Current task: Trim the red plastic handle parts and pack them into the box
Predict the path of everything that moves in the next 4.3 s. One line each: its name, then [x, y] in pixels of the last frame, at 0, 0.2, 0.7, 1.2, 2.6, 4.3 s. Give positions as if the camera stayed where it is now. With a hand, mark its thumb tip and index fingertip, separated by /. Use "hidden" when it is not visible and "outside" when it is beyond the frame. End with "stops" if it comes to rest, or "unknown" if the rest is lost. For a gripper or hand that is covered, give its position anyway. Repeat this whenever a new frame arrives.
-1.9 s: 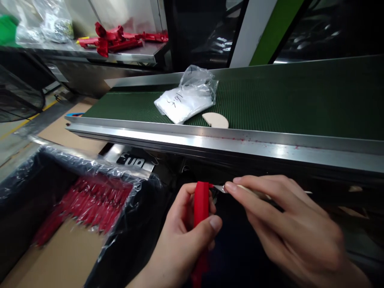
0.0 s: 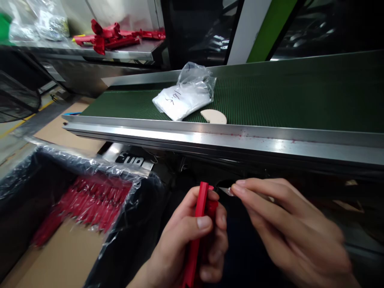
red plastic handle part: [198, 234] [198, 236] [200, 240] [202, 244] [200, 255] [200, 249]
craft knife: [258, 196] [256, 201] [256, 206] [258, 208] [261, 207] [281, 197]
left hand: [212, 217]/[216, 199] [210, 218]/[217, 201] [214, 224]/[220, 208] [215, 231]/[222, 212] [201, 208]/[249, 236] [200, 207]/[227, 208]
right hand: [258, 211]/[236, 194] [254, 213]/[231, 198] [253, 217]/[230, 203] [251, 219]/[230, 206] [261, 223]/[237, 216] [292, 214]/[273, 198]

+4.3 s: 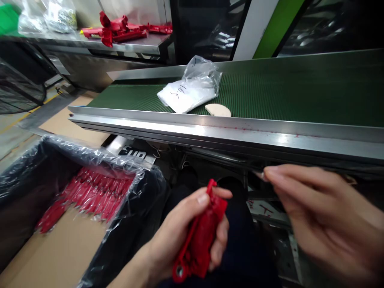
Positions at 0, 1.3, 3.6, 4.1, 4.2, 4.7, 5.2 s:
red plastic handle part: [201, 234] [200, 172] [254, 92] stops
red plastic handle part: hidden hidden outside outside outside [260, 177] [205, 201]
craft knife: [285, 179] [224, 196] hidden hidden hidden [329, 178] [244, 168]
left hand: [204, 191]/[230, 193] [194, 145]/[207, 143] outside outside outside [262, 147]/[267, 154] [203, 170]/[216, 177]
right hand: [295, 198]/[277, 177] [227, 206]/[205, 194] unknown

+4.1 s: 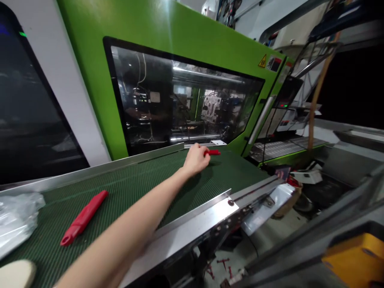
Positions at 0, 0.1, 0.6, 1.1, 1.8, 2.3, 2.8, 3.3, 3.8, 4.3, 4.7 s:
left hand: [211, 156]/[209, 152] [201, 155]/[198, 148] unknown

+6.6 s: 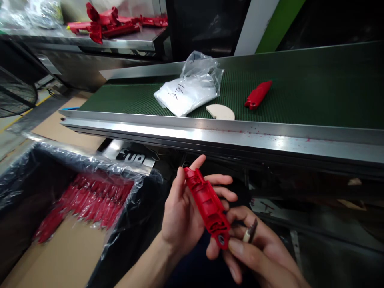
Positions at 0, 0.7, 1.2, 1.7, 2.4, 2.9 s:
red plastic handle part: [207, 206] [200, 206] [206, 215] [208, 210] [204, 205] [212, 217]
craft knife: [250, 232] [235, 236] [275, 215] [262, 183] [250, 204] [248, 207]
left hand: [183, 170]/[207, 156] [176, 171]/[205, 161] [174, 175]/[207, 193] [199, 176]/[226, 181] [198, 173]/[222, 176] [210, 186]/[225, 191]
right hand: [231, 233]/[220, 225] [214, 238]/[210, 232] [247, 216]/[237, 207] [247, 189]/[241, 164] [241, 210]/[228, 195] [230, 205]/[220, 192]

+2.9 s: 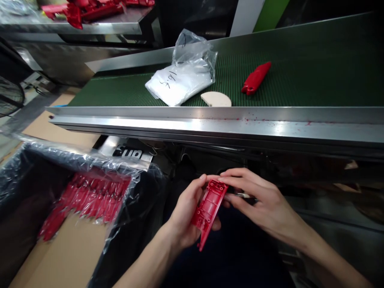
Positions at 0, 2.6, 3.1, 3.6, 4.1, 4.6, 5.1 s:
red plastic handle part: [209, 208] hidden [169, 183] [213, 175] [229, 162] [236, 197] [242, 206]
craft knife: [245, 196] [333, 76] [315, 109] [289, 156] [273, 165] [300, 158] [314, 162]
right hand: [227, 195]/[216, 182] [197, 72]/[195, 73] unknown

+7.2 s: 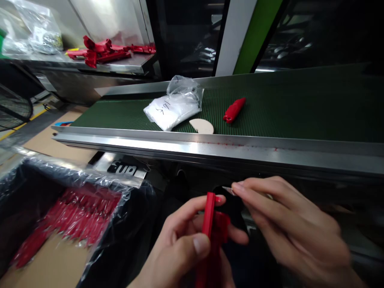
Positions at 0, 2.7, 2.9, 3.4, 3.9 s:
red plastic handle part: [211, 240] hidden [154, 169] [173, 195] [198, 202]
craft knife: [263, 196] hidden [278, 118] stops
small clear plastic bag: hidden [186, 101] [170, 150] [192, 183] [193, 180]
right hand: [254, 208]/[234, 189] [184, 96]/[185, 100] [178, 146]/[172, 148] [190, 191]/[199, 200] [199, 202]/[197, 208]

